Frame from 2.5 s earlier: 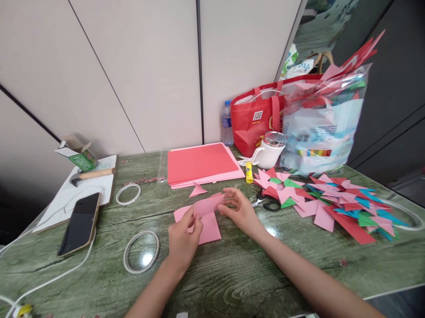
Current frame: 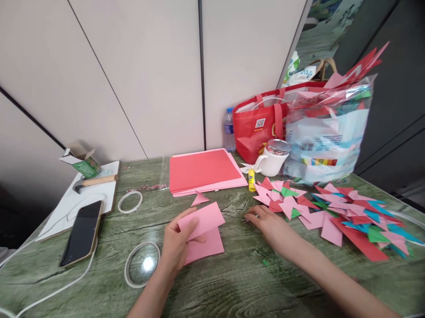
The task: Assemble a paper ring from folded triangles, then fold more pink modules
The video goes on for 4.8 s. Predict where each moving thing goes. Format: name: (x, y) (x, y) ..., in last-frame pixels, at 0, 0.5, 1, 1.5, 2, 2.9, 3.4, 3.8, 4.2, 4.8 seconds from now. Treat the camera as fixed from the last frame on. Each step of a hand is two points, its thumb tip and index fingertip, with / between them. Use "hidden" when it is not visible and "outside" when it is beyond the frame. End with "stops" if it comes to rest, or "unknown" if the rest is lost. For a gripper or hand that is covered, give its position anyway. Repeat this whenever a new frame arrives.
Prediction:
black-handled scissors: (250, 219) (250, 221) (255, 221) (249, 225) (243, 228) (228, 236) (230, 238) (229, 238) (236, 231) (242, 229)
left hand: (198, 220)/(195, 209) (197, 219)/(195, 212) (198, 220)/(194, 209) (197, 219)/(194, 209) (194, 218)/(191, 207) (193, 218)/(191, 207) (199, 222)/(193, 206) (199, 222)/(190, 203) (203, 225)/(193, 205) (215, 231)/(210, 217)

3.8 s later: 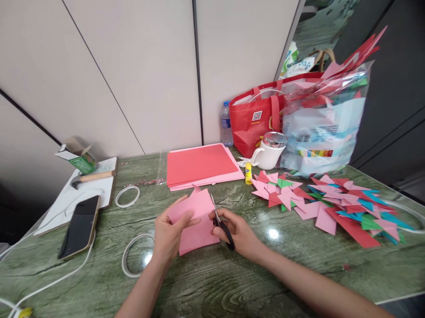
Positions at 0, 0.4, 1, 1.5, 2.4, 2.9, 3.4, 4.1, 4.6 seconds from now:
folded pink paper piece: (193, 206) (194, 208) (199, 212) (199, 212) (198, 213) (198, 214) (198, 214) (200, 215) (202, 216)
black-handled scissors: (222, 226) (228, 219) (234, 218) (235, 217) (227, 230) (227, 229) (229, 224) (228, 230) (234, 219)
left hand: (193, 212)/(185, 195) (197, 215)/(188, 197) (209, 221)/(205, 208) (207, 220)/(202, 208) (208, 221)/(203, 212) (209, 223)/(203, 213) (209, 223)/(204, 213) (211, 223)/(206, 214) (207, 220)/(205, 213)
right hand: (212, 231)/(212, 220) (216, 223)/(219, 212) (219, 217)/(224, 209) (223, 216)/(225, 204) (211, 235)/(214, 225) (211, 233)/(217, 227) (212, 228)/(220, 225) (210, 235)/(219, 229) (218, 218)/(222, 213)

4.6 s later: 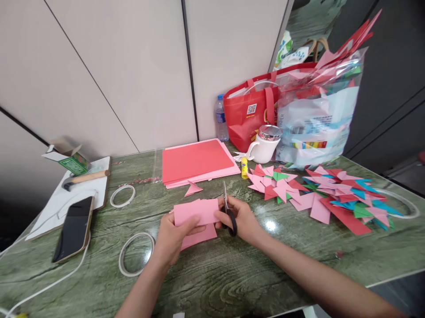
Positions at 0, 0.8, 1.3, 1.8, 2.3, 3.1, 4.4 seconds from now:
folded pink paper piece: (197, 213) (201, 200) (211, 210) (203, 221) (200, 215) (202, 214) (195, 215)
black-handled scissors: (229, 215) (232, 210) (233, 209) (226, 219) (228, 214) (233, 211) (231, 204)
left hand: (202, 217)/(201, 210) (194, 221)/(202, 208) (212, 234)/(211, 209) (206, 220)/(202, 214) (202, 217)/(199, 220) (204, 217)/(201, 216) (195, 213)/(192, 210)
right hand: (214, 214)/(217, 209) (221, 204)/(223, 205) (218, 210)/(223, 210) (212, 225)/(216, 220) (213, 219)/(218, 213) (214, 218)/(219, 209) (235, 209)/(225, 195)

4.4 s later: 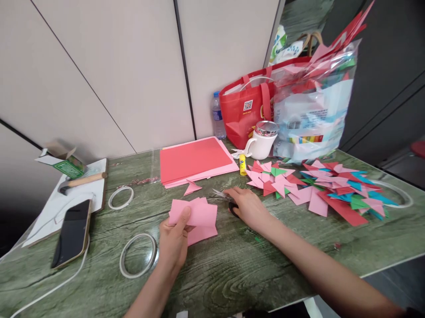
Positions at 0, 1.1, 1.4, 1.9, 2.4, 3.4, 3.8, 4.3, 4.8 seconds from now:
folded pink paper piece: (194, 214) (198, 220) (196, 219) (196, 219) (191, 217) (198, 219) (202, 216) (208, 215) (198, 207)
left hand: (194, 212)/(192, 209) (197, 217)/(199, 219) (194, 215)/(196, 218) (192, 216)/(193, 220) (190, 214)/(191, 211) (198, 217)/(201, 212) (203, 223)/(204, 217) (182, 209)/(187, 202) (197, 224)/(202, 212)
right hand: (234, 206)/(224, 193) (199, 230)/(205, 211) (199, 231)/(206, 207) (204, 230)/(209, 213) (203, 226)/(215, 209) (208, 214)/(199, 218) (212, 214)/(204, 216) (218, 212)/(212, 213) (209, 209)/(203, 204)

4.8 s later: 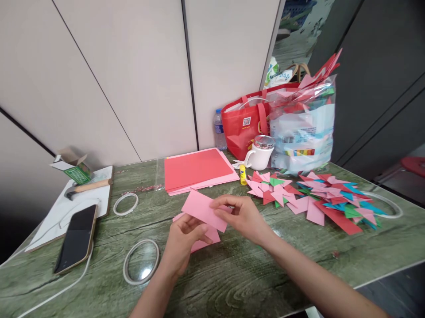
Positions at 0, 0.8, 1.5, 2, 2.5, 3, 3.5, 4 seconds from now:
folded pink paper piece: (205, 210) (201, 214) (185, 210) (180, 206) (177, 202) (190, 205) (192, 207) (193, 208)
black-handled scissors: hidden hidden hidden (233, 209) (217, 211) (220, 221) (223, 224) (224, 224)
left hand: (205, 224)/(208, 215) (206, 219)/(206, 221) (199, 219)/(192, 206) (191, 219)/(183, 202) (189, 214)/(179, 198) (199, 221)/(193, 202) stops
right hand: (215, 212)/(209, 208) (212, 216)/(212, 198) (207, 213)/(212, 205) (247, 215)/(238, 209) (223, 228)/(212, 209) (219, 244)/(215, 234) (219, 243)/(217, 236) (219, 241)/(221, 238)

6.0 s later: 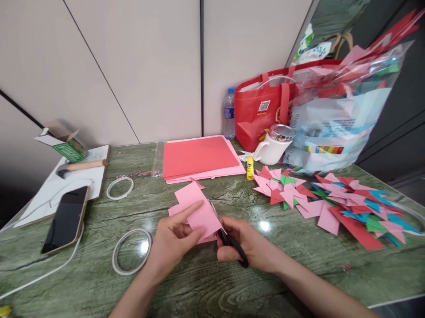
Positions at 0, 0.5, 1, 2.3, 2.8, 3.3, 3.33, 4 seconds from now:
folded pink paper piece: (198, 209) (197, 210) (195, 207) (219, 206) (204, 225) (195, 238) (193, 237) (196, 231)
black-handled scissors: (228, 239) (228, 242) (236, 222) (256, 249) stops
left hand: (206, 229)/(202, 203) (206, 228)/(201, 202) (203, 226)/(198, 200) (207, 239)/(197, 195) (221, 256)/(213, 213) (199, 233)/(201, 220) (198, 232)/(201, 221) (194, 229)/(197, 217)
right hand: (217, 259)/(218, 242) (214, 256)/(220, 243) (218, 225)/(225, 220) (227, 204)/(228, 210) (205, 228)/(210, 234) (201, 235)/(211, 237) (202, 234)/(212, 235) (207, 245)/(200, 230)

